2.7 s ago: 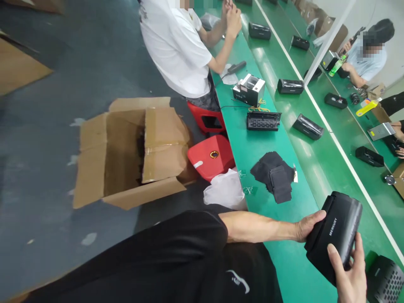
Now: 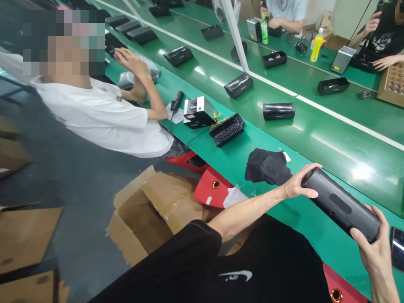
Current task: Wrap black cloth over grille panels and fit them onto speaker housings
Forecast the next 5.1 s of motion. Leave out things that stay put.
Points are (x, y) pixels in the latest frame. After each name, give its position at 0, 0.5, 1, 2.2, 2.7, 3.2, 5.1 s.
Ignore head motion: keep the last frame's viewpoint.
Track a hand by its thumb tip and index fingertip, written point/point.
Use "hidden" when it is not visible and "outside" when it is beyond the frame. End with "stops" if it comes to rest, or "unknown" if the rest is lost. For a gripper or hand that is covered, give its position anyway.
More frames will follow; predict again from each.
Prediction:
black speaker housing: (341, 205) (333, 208) (329, 209) hidden hidden hidden hidden
cloth-lined black grille panel: (333, 215) (327, 218) (324, 213) hidden hidden hidden hidden
black perforated grille panel: hidden hidden hidden hidden hidden (253, 140) (321, 198)
black perforated grille panel: hidden hidden hidden hidden hidden (260, 140) (307, 171)
left hand: (319, 198)/(323, 168) (319, 186)/(315, 173) (319, 190)/(317, 179) unknown
right hand: (348, 227)/(371, 207) (347, 221)/(358, 208) (339, 224)/(343, 215) unknown

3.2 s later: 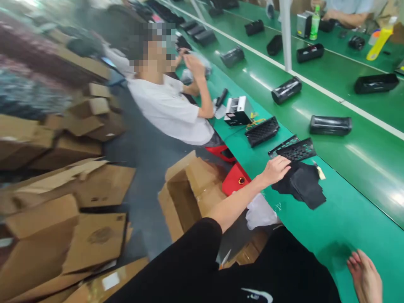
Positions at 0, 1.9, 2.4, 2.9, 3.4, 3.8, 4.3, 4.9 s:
black perforated grille panel: (293, 151) (369, 242) stops
black perforated grille panel: (297, 150) (348, 196) stops
black perforated grille panel: (284, 146) hidden hidden hidden hidden outside stops
black cloth sheet: (307, 183) (307, 183) (310, 186) (314, 195) (322, 202) (357, 232) (384, 261) (369, 269)
small folded black cloth: hidden hidden hidden hidden (308, 198) (324, 208) (332, 223) (336, 222)
left hand: (292, 169)/(294, 166) (303, 179)/(304, 175) (297, 181)/(296, 170) (310, 188)/(304, 190) (306, 185)/(300, 187) (315, 190)/(312, 189) (318, 209)/(322, 203) (363, 259)/(363, 256)
right hand: (363, 252)/(360, 252) (344, 236)/(339, 242) (313, 195)/(312, 201) (317, 199)/(317, 207) (334, 210)/(334, 218) (365, 245)/(361, 247) (389, 268)/(383, 264) (385, 275)/(366, 259)

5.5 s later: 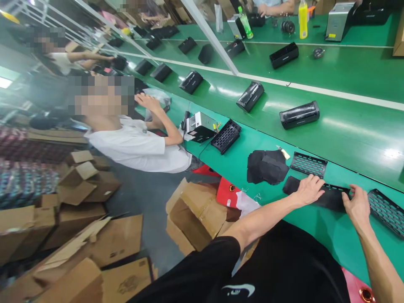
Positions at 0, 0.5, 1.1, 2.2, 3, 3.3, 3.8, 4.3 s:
black perforated grille panel: (333, 194) (332, 200) (331, 214) (324, 209) (319, 198) (314, 188) (313, 182) (314, 184)
black cloth sheet: (331, 200) (332, 206) (332, 214) (327, 208) (323, 198) (319, 190) (318, 185) (319, 187)
left hand: (324, 192)/(322, 184) (319, 187)/(314, 183) (318, 195)/(314, 186) (308, 193)/(312, 183) (304, 183)/(307, 172) (302, 178)/(305, 168) (302, 172)/(304, 164) (302, 168)/(305, 166)
right hand: (344, 193)/(349, 186) (347, 195)/(349, 198) (357, 215)/(361, 208) (349, 225)/(356, 210) (343, 212)/(346, 209) (338, 204)/(342, 203) (336, 196)/(344, 200) (340, 191)/(345, 202)

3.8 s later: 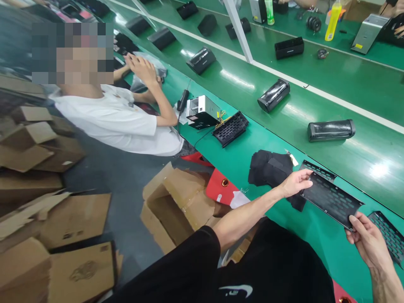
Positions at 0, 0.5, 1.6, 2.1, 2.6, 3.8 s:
right hand: (349, 217)/(352, 220) (351, 211)/(351, 221) (346, 200)/(346, 201) (346, 199)/(347, 201) (346, 199)/(348, 201) (354, 214)/(357, 214)

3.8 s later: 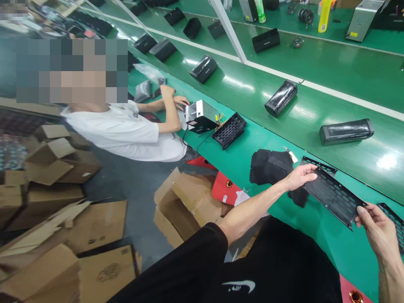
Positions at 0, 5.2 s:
black speaker housing: (346, 132) (403, 217)
left hand: (320, 177)/(319, 173) (339, 192)/(339, 156)
right hand: (357, 208)/(360, 207) (365, 231)/outside

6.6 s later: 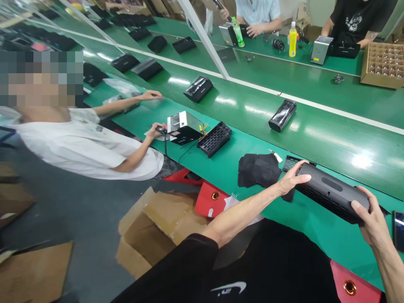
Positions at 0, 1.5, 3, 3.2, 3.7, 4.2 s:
black perforated grille panel: (292, 163) (292, 163) (292, 163) (292, 163) (292, 163) (301, 165)
small folded black cloth: (288, 195) (287, 192) (279, 184) stops
black cloth sheet: (262, 170) (262, 170) (319, 197) (327, 194) (305, 180) (300, 168)
left hand: (309, 177)/(310, 161) (283, 189)/(280, 188) (271, 179)/(270, 180) (272, 174)/(269, 168) (305, 180)/(301, 180) (290, 165)/(287, 156)
right hand: (354, 201)/(359, 187) (336, 182)/(338, 187) (334, 201)/(338, 207) (336, 202)/(338, 203) (321, 182)/(316, 185) (312, 170)/(318, 170)

